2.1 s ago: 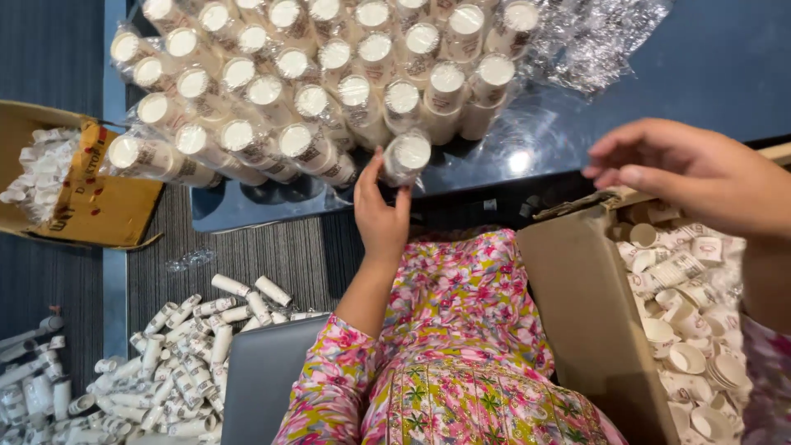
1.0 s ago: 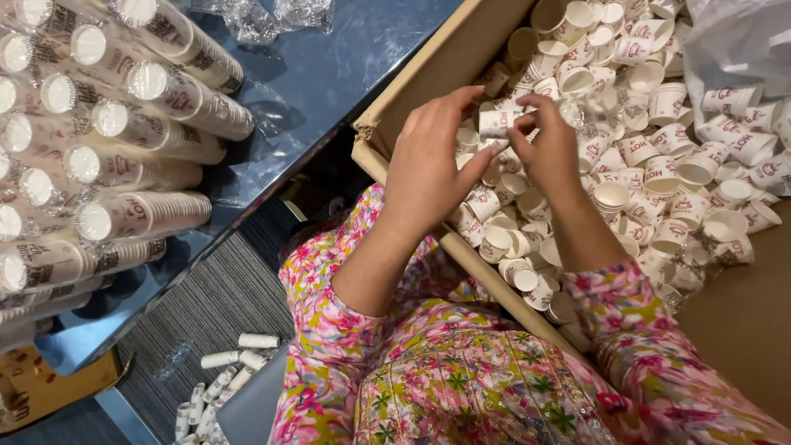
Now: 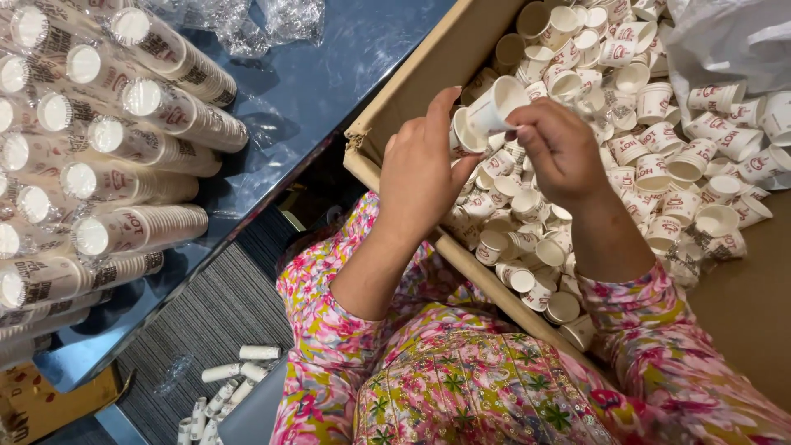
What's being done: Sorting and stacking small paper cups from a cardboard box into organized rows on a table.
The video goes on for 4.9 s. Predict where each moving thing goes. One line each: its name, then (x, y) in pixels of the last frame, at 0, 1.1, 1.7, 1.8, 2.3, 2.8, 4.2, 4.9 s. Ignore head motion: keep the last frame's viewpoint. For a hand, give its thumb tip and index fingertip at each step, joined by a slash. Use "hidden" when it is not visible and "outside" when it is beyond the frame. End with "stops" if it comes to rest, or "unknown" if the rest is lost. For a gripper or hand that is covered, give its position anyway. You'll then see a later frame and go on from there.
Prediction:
stack of nested white paper cups: (466, 131) (470, 126) (480, 139) (483, 135) (475, 133) (487, 142) (476, 126) (471, 125)
left hand: (480, 157)/(452, 87) (476, 149)/(463, 101) (487, 173)/(487, 95) (476, 167)/(480, 101) (473, 161)/(467, 88) (481, 173)/(488, 126) (467, 157)/(470, 98) (467, 158)/(469, 93)
right hand: (528, 118)/(516, 118) (490, 156)/(484, 142) (503, 155)/(505, 142) (503, 147)/(507, 130) (530, 139)/(533, 111) (523, 149)/(524, 127) (434, 169)/(433, 145) (484, 157)/(483, 143)

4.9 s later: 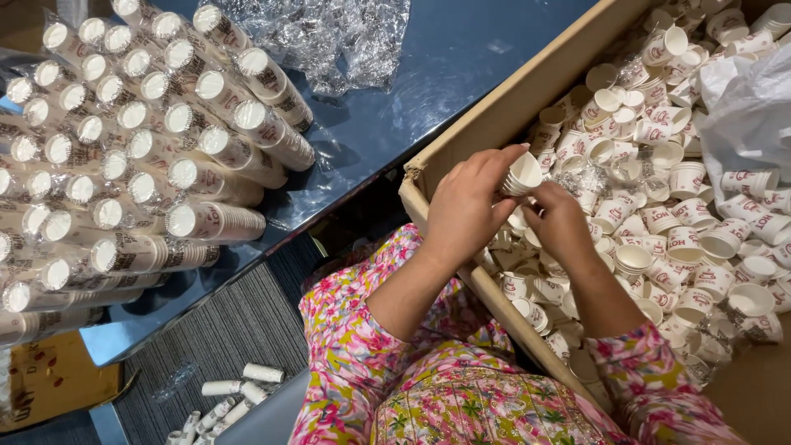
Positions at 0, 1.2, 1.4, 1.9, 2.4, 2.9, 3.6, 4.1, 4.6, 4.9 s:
stack of nested white paper cups: (520, 174) (527, 178) (521, 174) (530, 191) (531, 183) (533, 196) (548, 193) (550, 192) (544, 178) (552, 187)
left hand: (512, 202)/(522, 147) (517, 209)/(527, 154) (519, 202)/(520, 147) (520, 221)/(538, 150) (519, 214)/(532, 155) (521, 227)/(538, 156) (536, 222)/(559, 163) (541, 221)/(560, 161) (543, 208)/(544, 142) (545, 214)/(554, 155)
right hand: (522, 208)/(522, 195) (476, 226)/(480, 195) (538, 186)/(536, 188) (536, 208)/(535, 201) (507, 217)/(498, 199) (561, 201)/(565, 187) (727, 261)/(715, 261) (607, 278)/(590, 287) (615, 259)/(615, 254) (551, 272)/(566, 244)

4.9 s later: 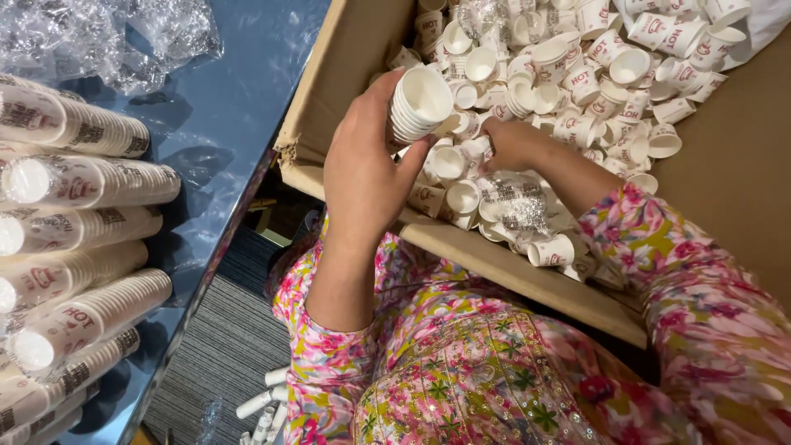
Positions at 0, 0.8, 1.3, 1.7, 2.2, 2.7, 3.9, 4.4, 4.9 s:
stack of nested white paper cups: (417, 106) (408, 128) (408, 123) (401, 127) (401, 115) (416, 135) (412, 126) (414, 129) (407, 110)
left hand: (427, 139)/(398, 69) (422, 156)/(399, 94) (403, 159)/(393, 98) (419, 160)/(388, 100) (404, 151)/(376, 95) (413, 163)/(399, 107) (403, 158)/(390, 102) (427, 162)/(415, 92) (420, 145)/(392, 74)
right hand: (485, 169)/(488, 133) (449, 132)/(419, 70) (411, 149)/(407, 137) (456, 96)/(459, 92) (438, 139)/(437, 128) (451, 101)/(448, 94) (504, 86)/(487, 69) (479, 92)/(472, 70) (484, 148)/(471, 140)

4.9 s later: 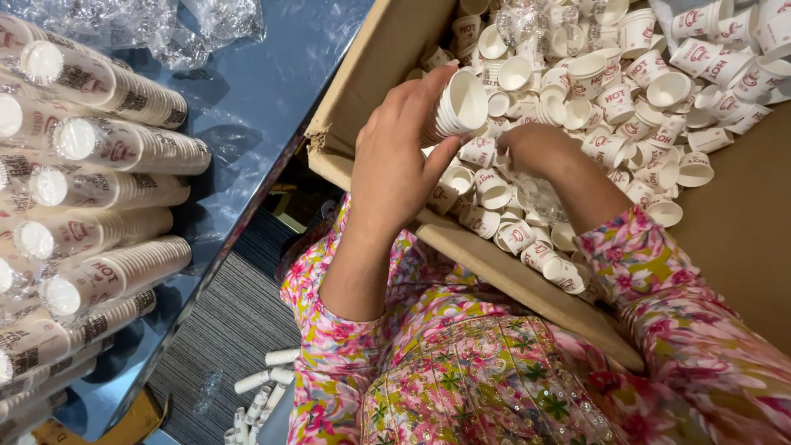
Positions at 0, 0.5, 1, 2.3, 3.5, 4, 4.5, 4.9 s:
stack of nested white paper cups: (456, 108) (460, 116) (467, 115) (452, 98) (452, 101) (451, 104) (462, 138) (466, 112)
left hand: (463, 144)/(448, 71) (465, 144)/(448, 70) (463, 151)/(461, 73) (450, 138)/(422, 60) (444, 142)/(432, 68) (444, 144)/(434, 72) (465, 165)/(461, 103) (458, 150)/(450, 82)
right hand: (516, 157)/(503, 148) (507, 102)/(506, 91) (582, 86)/(574, 69) (539, 72)/(553, 50) (481, 144)/(487, 129) (490, 129)/(529, 128) (491, 149)/(450, 95) (498, 166)/(492, 156)

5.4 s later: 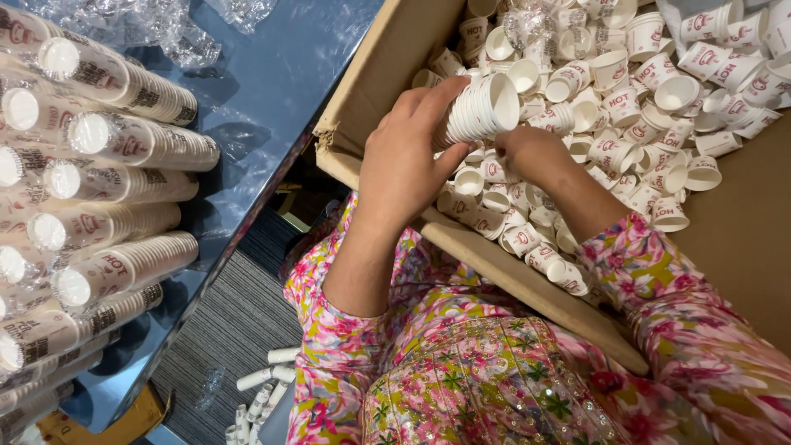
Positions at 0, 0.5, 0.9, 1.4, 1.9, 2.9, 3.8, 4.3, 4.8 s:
stack of nested white paper cups: (477, 110) (477, 110) (475, 109) (474, 116) (478, 112) (469, 111) (466, 98) (452, 87) (463, 107)
white paper cup with red print: hidden hidden (523, 105) (549, 93) hidden hidden hidden hidden hidden
left hand: (466, 151)/(462, 79) (468, 150)/(462, 79) (465, 150)/(461, 79) (465, 155)/(458, 87) (466, 151)/(457, 84) (464, 151)/(453, 84) (459, 142)/(438, 75) (452, 130)/(423, 65) (457, 151)/(440, 85)
right hand: (509, 164)/(503, 153) (488, 170)/(494, 145) (498, 135)/(501, 91) (550, 98)/(568, 66) (466, 137)/(461, 106) (546, 98)/(583, 22) (512, 137)/(500, 75) (424, 174)/(422, 167) (540, 101)/(565, 64)

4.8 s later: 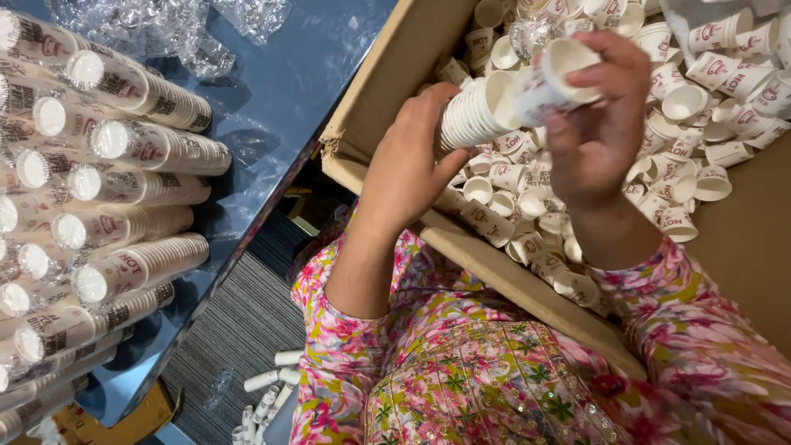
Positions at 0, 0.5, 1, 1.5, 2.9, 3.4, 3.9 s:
stack of nested white paper cups: (475, 112) (462, 94) (466, 91) (458, 85) (463, 82) (479, 86) (498, 78)
left hand: (467, 155)/(453, 90) (464, 133)/(432, 74) (459, 137)/(435, 76) (453, 134)/(426, 71) (450, 132)/(424, 66) (462, 140)/(437, 70) (461, 126)/(423, 60)
right hand: (551, 107)/(577, 72) (432, 133)/(424, 109) (547, 64)/(569, 45) (464, 102)/(459, 66) (463, 164)/(467, 136) (622, 53)/(649, 28) (455, 140)/(574, 19)

